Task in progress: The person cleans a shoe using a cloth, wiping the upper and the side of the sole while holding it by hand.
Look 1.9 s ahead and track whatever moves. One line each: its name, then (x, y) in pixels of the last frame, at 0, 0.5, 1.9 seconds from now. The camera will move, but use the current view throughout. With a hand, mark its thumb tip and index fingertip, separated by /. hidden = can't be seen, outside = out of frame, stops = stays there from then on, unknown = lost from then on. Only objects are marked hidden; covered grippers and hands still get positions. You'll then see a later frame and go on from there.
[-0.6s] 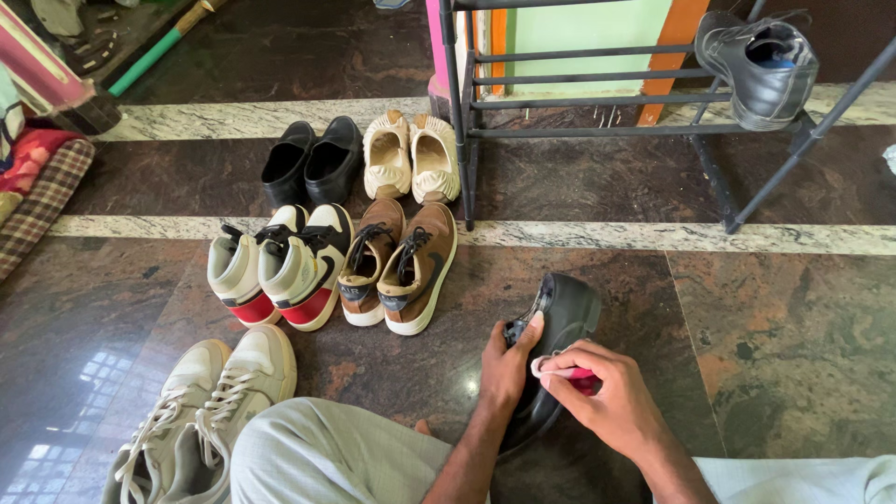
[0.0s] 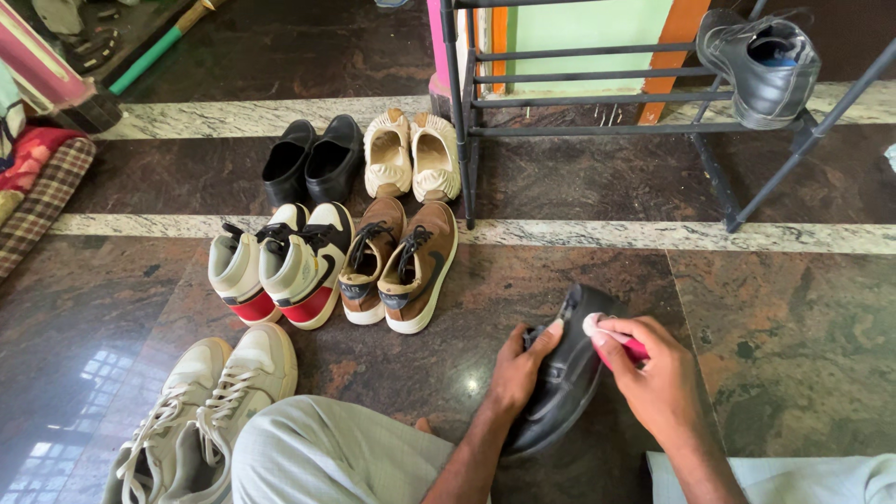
black leather shoe: (563, 367) (543, 353) (580, 373)
red and white cloth: (616, 339) (570, 366) (621, 335)
left hand: (554, 326)/(525, 325) (522, 313)/(494, 322) (561, 339)/(586, 342)
right hand: (602, 339)/(605, 324) (554, 370)/(553, 359) (612, 326)/(618, 314)

